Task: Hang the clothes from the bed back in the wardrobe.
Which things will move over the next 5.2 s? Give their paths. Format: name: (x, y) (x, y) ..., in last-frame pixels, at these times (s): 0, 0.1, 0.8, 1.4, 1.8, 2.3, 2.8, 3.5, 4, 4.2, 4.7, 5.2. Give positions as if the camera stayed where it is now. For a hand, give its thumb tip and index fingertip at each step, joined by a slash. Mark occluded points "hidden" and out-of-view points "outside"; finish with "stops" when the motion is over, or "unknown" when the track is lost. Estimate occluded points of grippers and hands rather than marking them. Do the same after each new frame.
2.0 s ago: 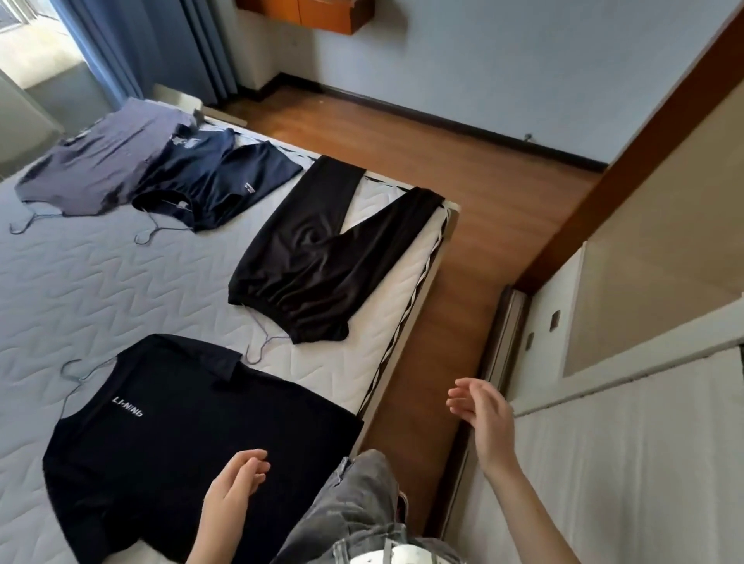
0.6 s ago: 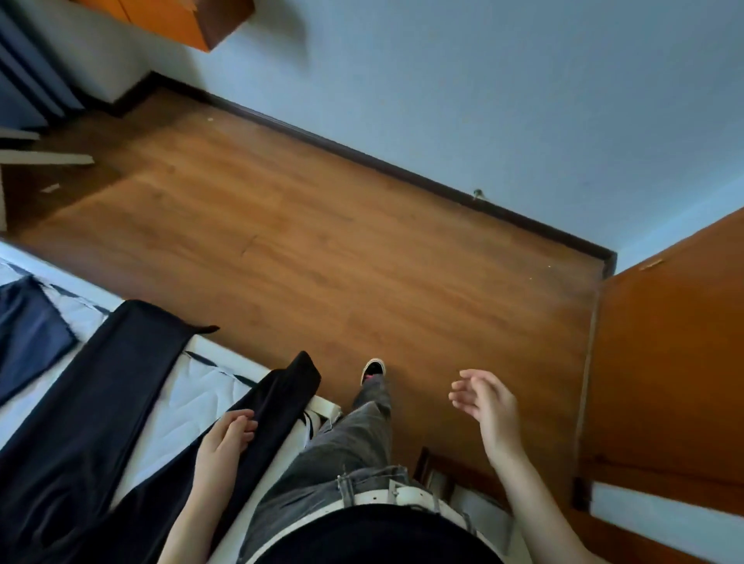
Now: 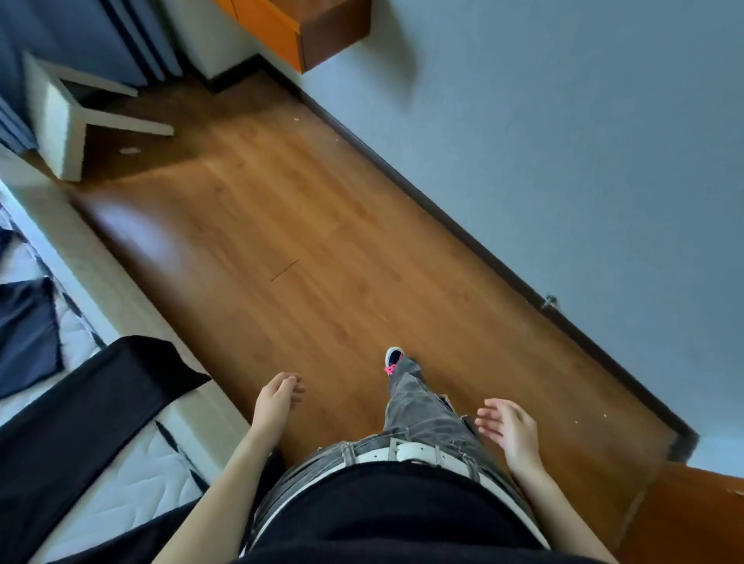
black trousers on purple hanger: (58, 454) (58, 454) (58, 454) (58, 454) (58, 454) (58, 454) (58, 454) (58, 454) (58, 454) (58, 454) outside outside
navy shorts on purple hanger: (23, 331) (23, 331) (23, 331) (23, 331) (23, 331) (23, 331) (23, 331) outside outside outside outside outside
left hand: (292, 379)/(307, 382) (290, 363)/(305, 364) (191, 293)/(201, 284) (99, 232)/(105, 225) (95, 255)/(91, 245) outside outside outside outside outside outside outside
right hand: (496, 405)/(484, 408) (485, 347)/(474, 352) (303, 150)/(300, 158) (118, 84)/(120, 92) outside outside outside outside outside outside outside outside

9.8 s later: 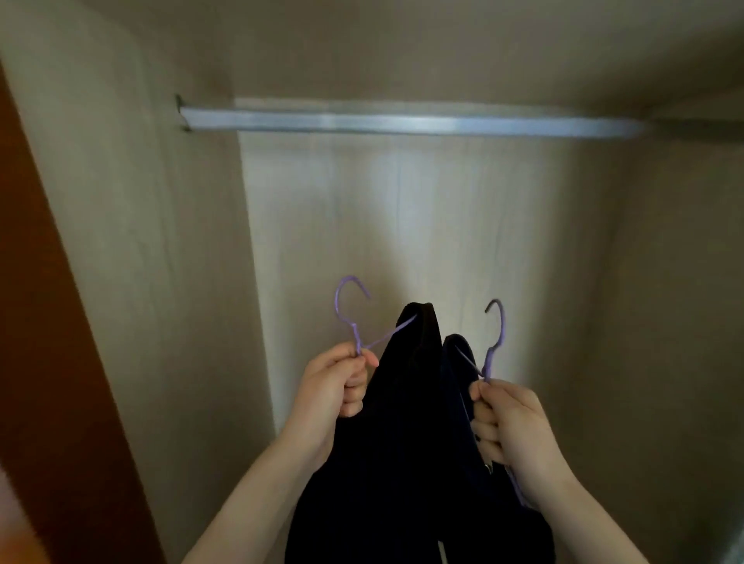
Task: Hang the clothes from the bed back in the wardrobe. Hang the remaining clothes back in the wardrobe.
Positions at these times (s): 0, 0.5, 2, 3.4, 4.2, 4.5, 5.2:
black trousers on purple hanger: (378, 465) (302, 336) (262, 342) outside stops
navy shorts on purple hanger: (488, 500) (424, 347) (347, 326) (349, 418) hidden hidden hidden
left hand: (357, 365)/(373, 367) (295, 173)/(312, 175) (247, 174)/(252, 183) outside outside outside outside
right hand: (479, 387)/(476, 397) (410, 201)/(389, 202) (317, 186)/(304, 186) outside unknown

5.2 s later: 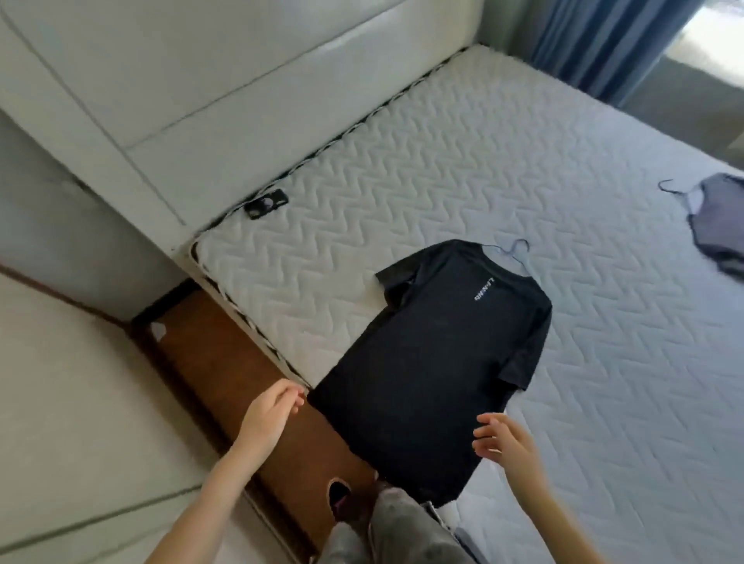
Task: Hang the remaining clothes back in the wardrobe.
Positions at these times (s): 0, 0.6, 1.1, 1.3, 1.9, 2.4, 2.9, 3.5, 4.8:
black Li-Ning T-shirt on blue hanger: (430, 366) (430, 366) (450, 335) (452, 329) (473, 348) (416, 429) (520, 513) outside outside
left hand: (293, 391)/(306, 397) (470, 268)/(471, 265) (503, 251)/(500, 247) (506, 244)/(504, 245) (524, 228)/(522, 244) (448, 375)/(429, 393) outside outside outside
right hand: (494, 426)/(477, 425) (519, 332)/(531, 325) (514, 341)/(527, 333) (513, 341)/(525, 333) (613, 354)/(594, 345) outside/(535, 543) outside outside unknown

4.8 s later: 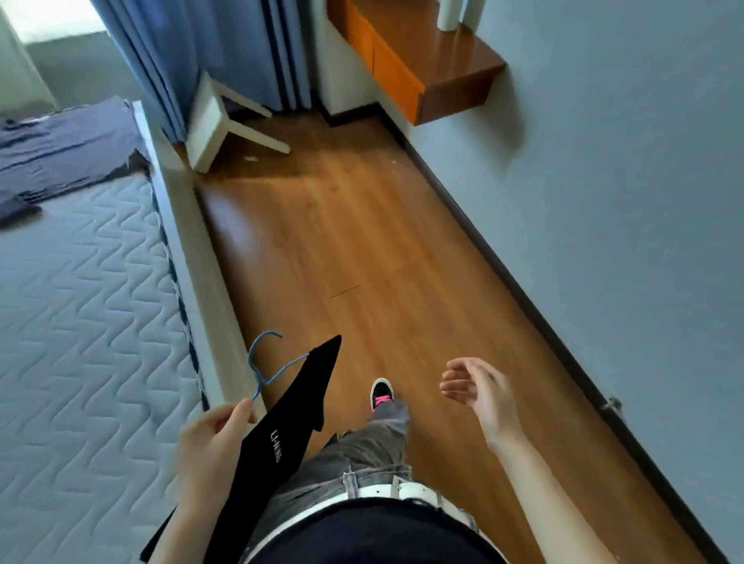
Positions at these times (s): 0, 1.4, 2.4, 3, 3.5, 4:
black Li-Ning T-shirt on blue hanger: (267, 459) (227, 55) (91, 16) outside outside outside
gray-purple T-shirt on blue hanger: (64, 151) (64, 151) (64, 151) (64, 151) (64, 151) (3, 176)
left hand: (249, 404)/(256, 428) (193, 48)/(209, 53) (66, 23)/(77, 18) outside outside outside
right hand: (468, 362)/(448, 371) (276, 18)/(272, 29) outside outside outside outside

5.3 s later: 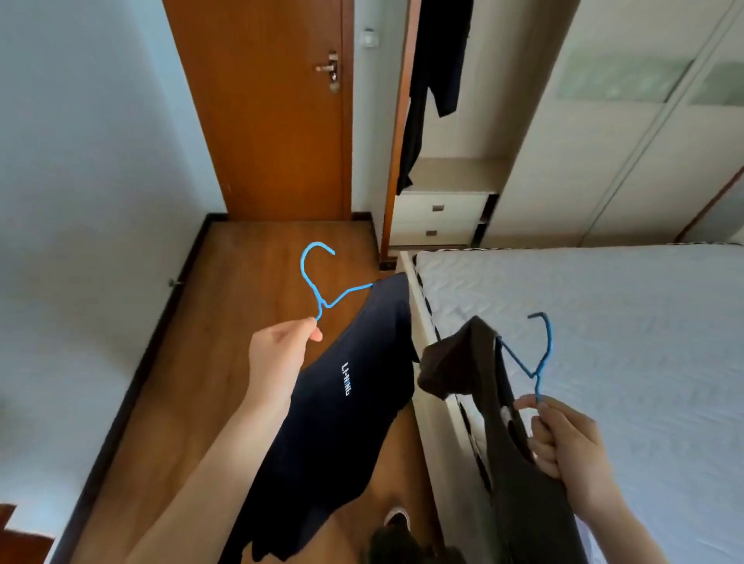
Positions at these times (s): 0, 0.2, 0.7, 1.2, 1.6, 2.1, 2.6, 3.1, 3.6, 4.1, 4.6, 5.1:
black Li-Ning T-shirt on blue hanger: (331, 419) (296, 376) (252, 268) (259, 170) (300, 141) (359, 119) (413, 99) (474, 70) (505, 14) (503, 11) (506, 16) (505, 19)
gray-purple T-shirt on blue hanger: (511, 465) (442, 388) (374, 276) (346, 204) (362, 186) (394, 160) (426, 131) (491, 74) (530, 5) outside (533, 7) (536, 9)
left hand: (311, 317)/(320, 335) (272, 305)/(278, 322) (224, 237)/(230, 249) (250, 152)/(253, 159) (296, 129)/(295, 135) (364, 106)/(362, 110) (423, 87)/(422, 87) (477, 52)/(480, 51) outside outside outside outside
right hand: (542, 407)/(513, 410) (462, 333)/(443, 339) (381, 222)/(369, 226) (368, 178)/(358, 181) (379, 160)/(370, 159) (415, 134)/(408, 133) (454, 105)/(447, 105) (508, 61)/(501, 62) outside outside outside outside

